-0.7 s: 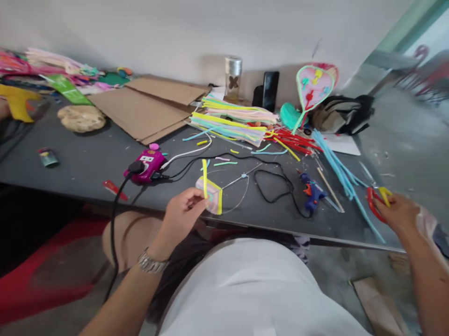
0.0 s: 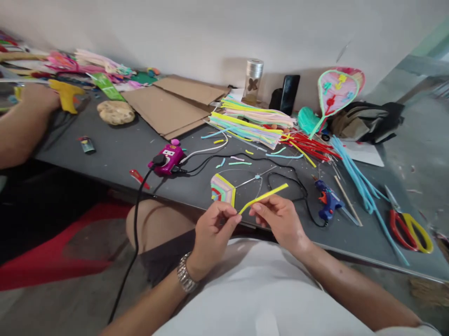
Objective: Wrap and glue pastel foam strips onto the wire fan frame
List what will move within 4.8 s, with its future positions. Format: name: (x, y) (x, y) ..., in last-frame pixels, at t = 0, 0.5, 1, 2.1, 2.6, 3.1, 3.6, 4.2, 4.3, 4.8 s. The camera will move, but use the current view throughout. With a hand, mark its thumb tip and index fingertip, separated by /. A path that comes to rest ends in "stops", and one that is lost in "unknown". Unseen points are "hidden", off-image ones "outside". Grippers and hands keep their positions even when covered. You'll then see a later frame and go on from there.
wire fan frame with pastel stripes: (234, 189) (234, 189) (234, 189) (234, 189) (234, 189) (234, 189) (234, 189) (234, 189) (237, 189) (226, 183)
short yellow strip: (263, 197) (238, 186) (234, 181) (239, 187) (254, 177) (300, 152) (300, 147) (309, 149) stops
left hand: (239, 216)/(234, 218) (224, 210)/(218, 215) (207, 197)/(208, 196) (216, 192)/(221, 190) (214, 194)/(219, 191) (215, 194)/(218, 189) (211, 190)/(217, 187) (206, 186)/(208, 188) (200, 182)/(202, 187) (177, 172)/(182, 177)
right hand: (249, 206)/(250, 212) (227, 197)/(233, 198) (237, 186)/(239, 188) (245, 189)/(245, 192) (264, 180)/(263, 183) (309, 154)/(307, 155) (299, 152)/(304, 154) (278, 167)/(278, 168) (267, 177)/(264, 176) (251, 170)/(251, 175)

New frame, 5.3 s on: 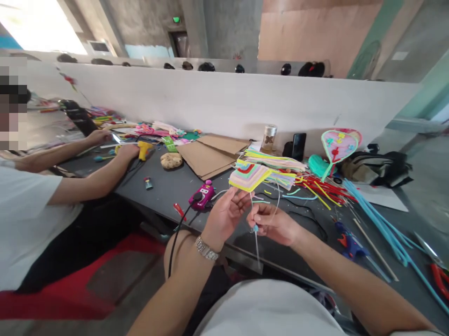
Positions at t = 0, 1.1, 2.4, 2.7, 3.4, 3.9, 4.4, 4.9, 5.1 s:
wire fan frame with pastel stripes: (251, 185) (248, 205) (250, 206) (250, 207) (251, 206) (249, 205) (250, 202) (247, 207) (248, 207)
light blue strip: (300, 197) (300, 197) (300, 197) (300, 197) (300, 197) (276, 191) (238, 208) (249, 213) (252, 213)
left hand: (235, 187)/(243, 188) (244, 200)/(237, 201) unknown

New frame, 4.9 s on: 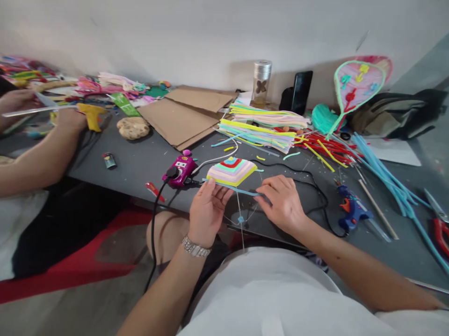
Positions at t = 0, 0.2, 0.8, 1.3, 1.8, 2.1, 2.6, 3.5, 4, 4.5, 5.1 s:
wire fan frame with pastel stripes: (234, 181) (236, 181) (243, 179) (242, 180) (243, 179) (244, 179) (246, 178) (244, 175) (244, 175) (245, 176) (250, 176)
light blue strip: (235, 189) (238, 190) (248, 183) (247, 186) (246, 185) (247, 185) (249, 185) (245, 207) (235, 192) stops
left hand: (217, 177)/(218, 177) (216, 177)/(218, 176) (226, 182)/(226, 182) (225, 182)/(227, 184) (224, 182)/(228, 181) (226, 181)/(228, 181) (228, 180)/(230, 180) (230, 179)/(233, 180) (230, 182)/(232, 184) (228, 183)/(229, 181) (228, 182)/(226, 188)
right hand: (256, 195)/(257, 195) (263, 193)/(265, 196) (265, 168)/(268, 168) (264, 167)/(266, 165) (266, 166)/(270, 166) (266, 166)/(270, 166) (268, 164)/(272, 165) (250, 184)/(252, 185) (240, 192)/(240, 197) (241, 189)/(241, 195) (245, 190)/(243, 194)

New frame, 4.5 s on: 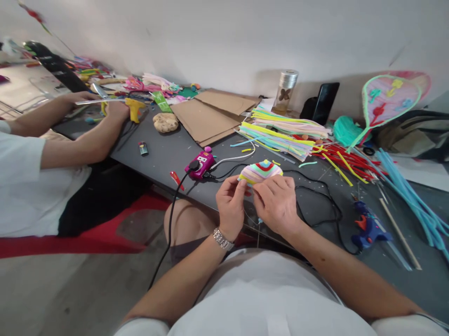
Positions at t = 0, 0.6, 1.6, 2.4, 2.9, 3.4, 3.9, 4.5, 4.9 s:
wire fan frame with pastel stripes: (262, 176) (266, 177) (268, 182) (264, 180) (266, 182) (269, 184) (267, 182) (268, 183) (269, 187)
light blue strip: (250, 188) (251, 188) (263, 189) (262, 187) (271, 193) (273, 196) (272, 192) (271, 192) (272, 196)
left hand: (245, 181)/(245, 179) (246, 179)/(243, 185) (245, 179)/(240, 185) (243, 178)/(239, 183) (244, 183)/(239, 187) (247, 185)/(242, 189) (247, 185)/(240, 187) (246, 187)/(241, 186) (243, 186)/(239, 192)
right hand: (256, 188)/(255, 194) (261, 189)/(257, 193) (282, 194)/(272, 195) (274, 192)/(273, 199) (277, 185)/(277, 199) (271, 194)/(271, 198) (273, 189)/(275, 196) (269, 191)/(274, 199) (271, 194)/(272, 203)

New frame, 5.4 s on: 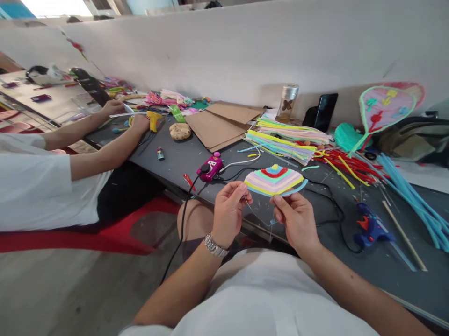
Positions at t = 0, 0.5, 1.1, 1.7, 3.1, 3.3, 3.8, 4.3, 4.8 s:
wire fan frame with pastel stripes: (274, 187) (273, 188) (282, 187) (281, 187) (277, 191) (274, 191) (266, 189) (265, 189) (261, 189)
light blue strip: (276, 196) (277, 197) (285, 197) (284, 197) (283, 201) (280, 203) (272, 201) (270, 199) (265, 200)
left hand: (247, 185)/(245, 189) (248, 191)/(242, 197) (255, 184)/(249, 181) (253, 183)/(251, 185) (280, 205)/(277, 207) (277, 205)/(273, 205) (270, 202)/(266, 206) (268, 202)/(264, 205) (265, 202)/(262, 205)
right hand: (275, 194)/(276, 202) (276, 196)/(278, 203) (281, 195)/(282, 200) (280, 196)/(282, 202) (283, 201)/(281, 207) (279, 203)/(282, 207) (271, 202)/(275, 207) (271, 200)/(271, 204) (276, 198)/(274, 202)

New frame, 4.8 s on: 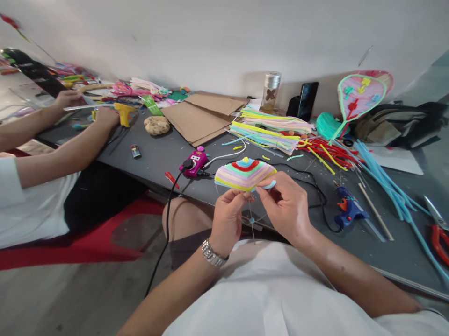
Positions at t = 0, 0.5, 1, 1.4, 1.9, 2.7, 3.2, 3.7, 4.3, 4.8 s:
right hand: (262, 189)/(259, 193) (269, 184)/(271, 190) (278, 176)/(284, 178) (278, 176)/(285, 177) (279, 169)/(283, 175) (277, 169)/(280, 171) (272, 172)/(278, 172) (273, 176)/(269, 179) (272, 172)/(271, 176) (277, 169)/(273, 172)

